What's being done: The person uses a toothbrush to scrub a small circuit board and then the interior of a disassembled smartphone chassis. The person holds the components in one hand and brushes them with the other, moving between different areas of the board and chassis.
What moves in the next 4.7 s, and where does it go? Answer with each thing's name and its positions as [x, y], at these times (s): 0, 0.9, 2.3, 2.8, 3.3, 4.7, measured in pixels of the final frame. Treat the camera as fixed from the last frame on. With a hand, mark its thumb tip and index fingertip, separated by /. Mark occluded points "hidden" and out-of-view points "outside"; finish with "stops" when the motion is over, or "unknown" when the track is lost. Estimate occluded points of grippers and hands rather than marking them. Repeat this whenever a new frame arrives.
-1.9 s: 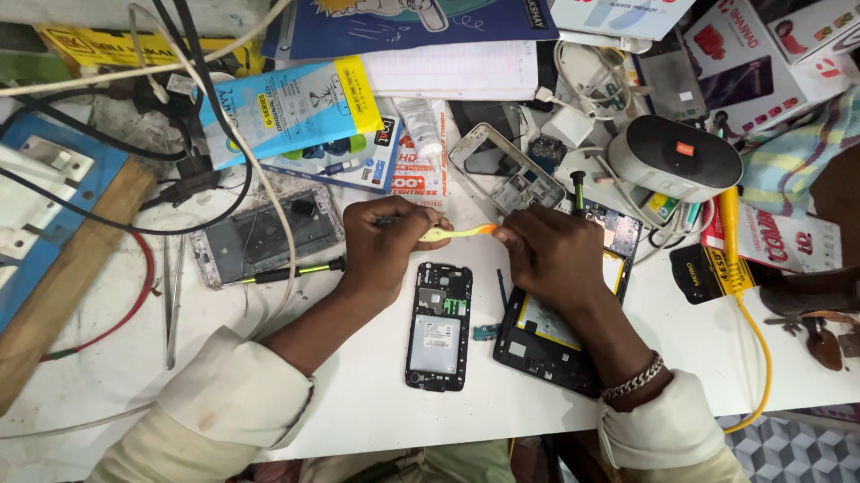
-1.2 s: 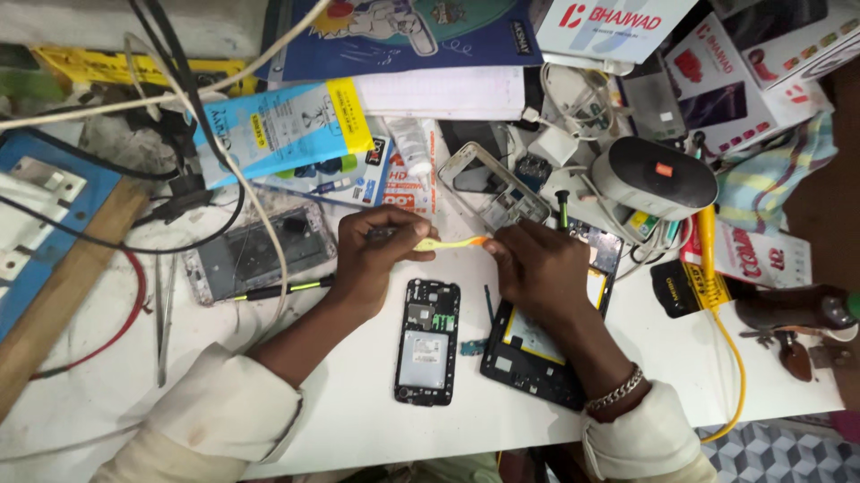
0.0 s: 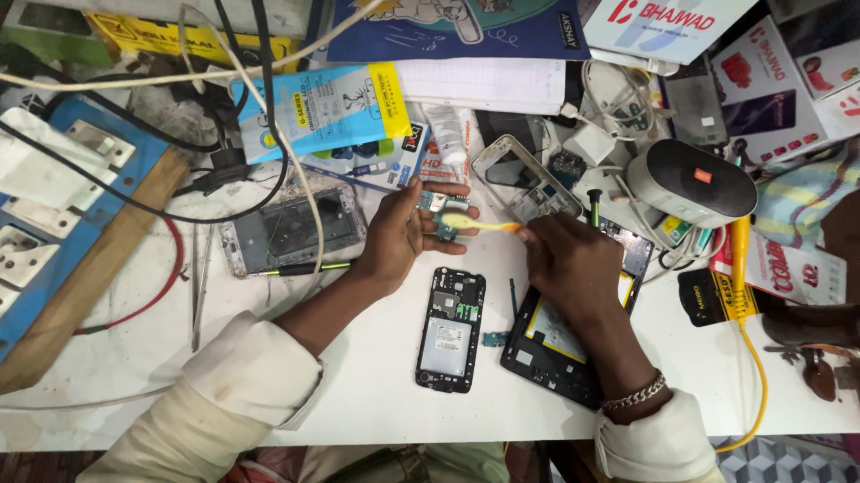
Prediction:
yellow and orange toothbrush: [500, 227] [500, 217] [521, 205] [518, 208] [516, 209] [504, 232]
left hand: [412, 179]/[460, 188] [432, 185]/[460, 192] [451, 216]/[469, 193] [443, 214]/[462, 190] [446, 215]/[466, 193] [423, 186]/[456, 183]
right hand: [524, 230]/[530, 229] [525, 224]/[532, 225] [539, 215]/[545, 221] [536, 217]/[543, 225] [532, 218]/[540, 225] [520, 233]/[531, 241]

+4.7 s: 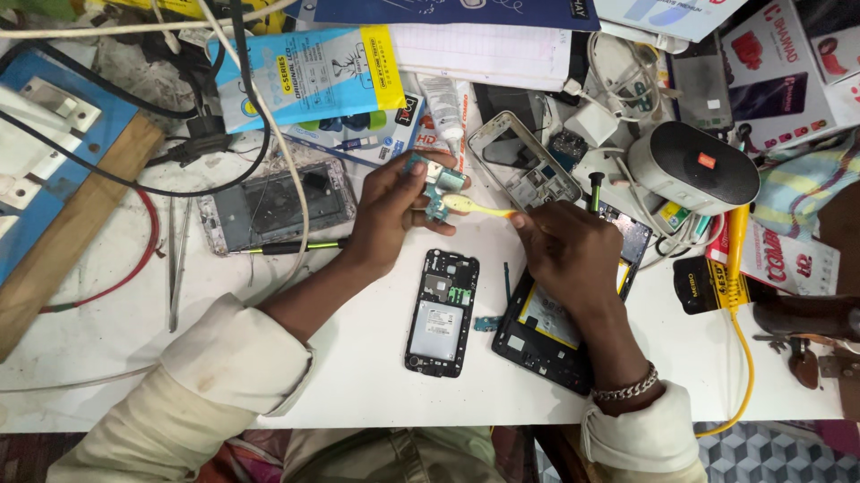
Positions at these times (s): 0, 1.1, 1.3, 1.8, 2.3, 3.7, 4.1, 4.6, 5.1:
yellow and orange toothbrush: [500, 213] [496, 215] [504, 209] [504, 203] [482, 216] [471, 234] [496, 220] [511, 205] [511, 214]
teal phone motherboard with metal shields: [438, 181] [454, 188] [462, 201] [452, 179] [450, 177] [412, 186] [405, 162] [443, 169] [457, 198]
left hand: [416, 162]/[451, 160] [428, 170]/[467, 165] [438, 182]/[478, 180] [417, 172]/[462, 157] [413, 163]/[464, 159] [375, 134]/[426, 142] [392, 150]/[401, 117] [448, 205]/[422, 123] [468, 229]/[445, 166]
right hand: [517, 215]/[528, 223] [517, 215]/[530, 223] [529, 208]/[538, 215] [528, 203]/[536, 217] [500, 220]/[515, 228] [477, 238]/[502, 244] [510, 219]/[527, 223] [529, 210]/[532, 211] [525, 215]/[533, 214]

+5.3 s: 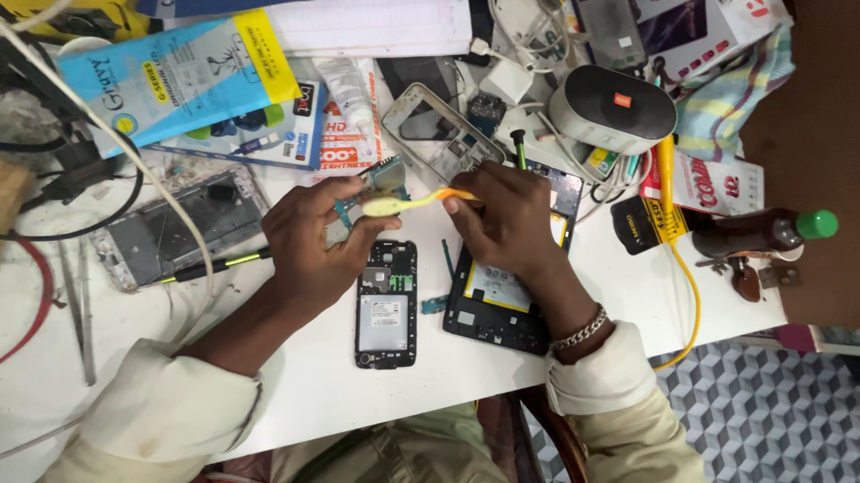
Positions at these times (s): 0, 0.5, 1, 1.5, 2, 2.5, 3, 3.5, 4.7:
yellow and orange toothbrush: [434, 197] [435, 206] [422, 220] [460, 172] [464, 181] [517, 173] [627, 239] hidden [420, 156]
teal phone motherboard with metal shields: [374, 190] [384, 202] [395, 213] [397, 205] [377, 202] [375, 220] [382, 230] [395, 241] [355, 212]
left hand: [390, 216]/[348, 182] [380, 212]/[362, 192] [402, 231]/[372, 213] [397, 233]/[356, 189] [387, 225]/[365, 178] [372, 230]/[364, 198] [370, 237]/[366, 216] [373, 249]/[381, 229] [362, 217]/[332, 162]
right hand: [453, 198]/[458, 189] [458, 211]/[451, 197] [439, 221]/[435, 209] [464, 191]/[457, 163] [475, 189]/[470, 177] [512, 186]/[509, 162] [609, 152]/[622, 160] [743, 77]/[753, 65] [450, 175]/[455, 162]

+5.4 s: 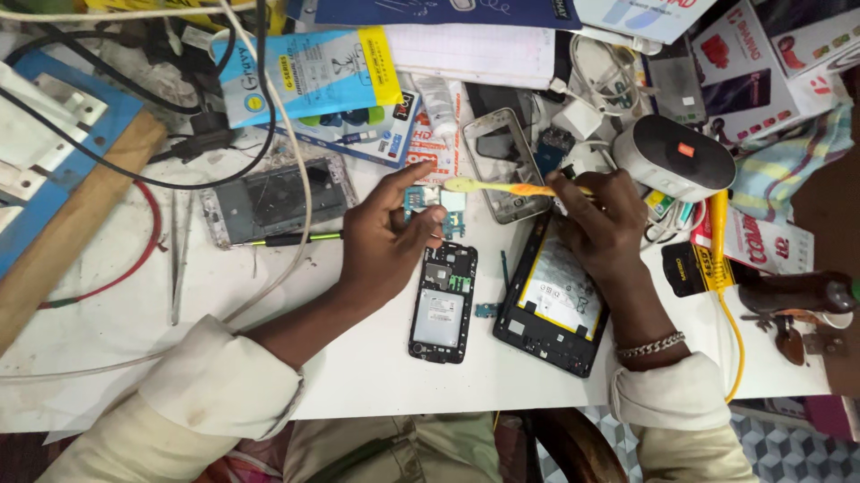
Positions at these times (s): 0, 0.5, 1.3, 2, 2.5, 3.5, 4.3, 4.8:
yellow and orange toothbrush: [511, 188] [508, 206] [513, 208] [506, 214] [505, 226] [509, 233] [497, 244] [540, 204]
teal phone motherboard with metal shields: [435, 208] [441, 206] [437, 205] [432, 207] [437, 224] [437, 228] [431, 240] [386, 173]
left hand: [443, 211]/[430, 164] [443, 210]/[429, 155] [444, 213]/[439, 176] [457, 235]/[440, 183] [464, 249]/[459, 212] [465, 247]/[457, 226] [451, 249]/[457, 241] [411, 181]/[396, 137]
right hand: [562, 216]/[551, 178] [561, 208]/[550, 186] [565, 206]/[563, 188] [551, 213]/[553, 200] [532, 225]/[538, 218] [520, 234]/[532, 230] [513, 247]/[530, 255] [551, 207]/[561, 231]

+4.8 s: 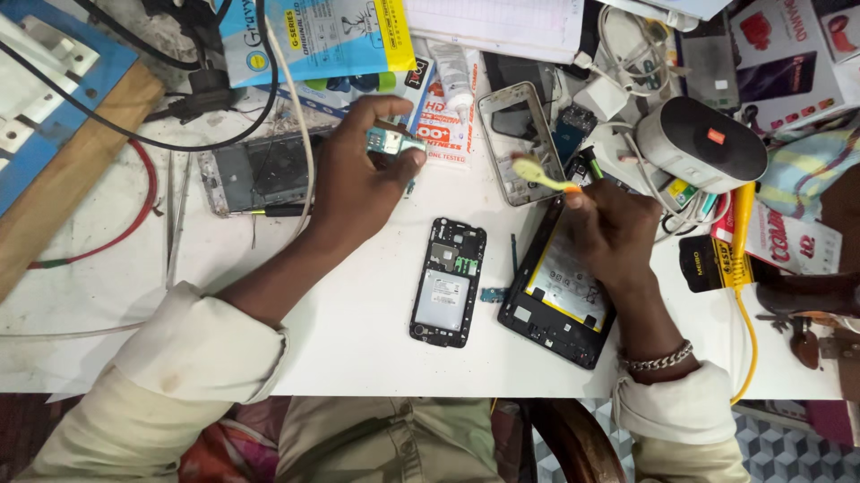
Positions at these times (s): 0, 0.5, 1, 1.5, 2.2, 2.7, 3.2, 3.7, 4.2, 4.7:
yellow and orange toothbrush: [559, 185] [568, 180] [567, 182] [554, 185] [562, 181] [555, 201] [527, 216] [520, 224] stops
teal phone motherboard with metal shields: [396, 142] [430, 162] [447, 141] [465, 159] stops
small teal L-shaped circuit board: [497, 291] [497, 291] [497, 291] [497, 291] [497, 291] [471, 204] [468, 198] [441, 229] [461, 207] [465, 205]
left hand: [422, 153]/[408, 104] [423, 208]/[433, 105] [421, 214]/[417, 73] [421, 207]/[470, 106] [484, 297]/[477, 289] [448, 213]/[455, 209] [465, 209]/[463, 184] [486, 238]/[486, 209] [478, 227]/[475, 193] [466, 214]/[472, 190]
right hand: [571, 189]/[579, 215] [581, 185]/[592, 216] [576, 185]/[584, 203] [567, 190]/[571, 198] [573, 185]/[579, 195] [564, 203]/[573, 213] [540, 215]/[553, 225] [535, 217]/[562, 234] [531, 221]/[546, 229] [528, 223]/[549, 229]

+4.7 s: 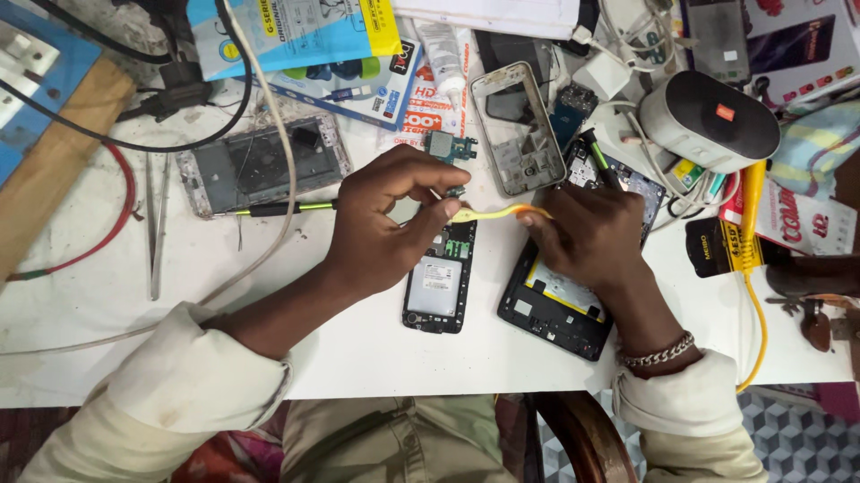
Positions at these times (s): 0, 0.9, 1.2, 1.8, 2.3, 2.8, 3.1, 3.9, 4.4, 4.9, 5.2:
yellow and orange toothbrush: [511, 211] [512, 203] [506, 211] [522, 188] [502, 209] [535, 167] [537, 171] [514, 177] [500, 198] [515, 188] [490, 207]
small teal L-shaped circuit board: [453, 195] [448, 175] [440, 176] [445, 177] [439, 159] [438, 178] [456, 191] [440, 150] [465, 165] [456, 166] [445, 213]
left hand: [455, 204]/[460, 179] [450, 191]/[456, 162] [439, 171]/[445, 148] [426, 160]/[414, 149] [416, 147]/[403, 132] [415, 190]/[426, 171] [436, 198]/[455, 179] [431, 174]/[434, 110] [439, 206]/[456, 125] [456, 211]/[449, 116] [471, 234]/[472, 133]
right hand: [524, 210]/[545, 215] [524, 205]/[542, 204] [519, 211]/[544, 215] [534, 192]/[548, 197] [516, 209]/[548, 219] [550, 172]/[571, 196] [552, 172]/[578, 202] [529, 184]/[550, 201] [515, 200]/[543, 211] [528, 191]/[543, 195] [508, 207]/[538, 215]

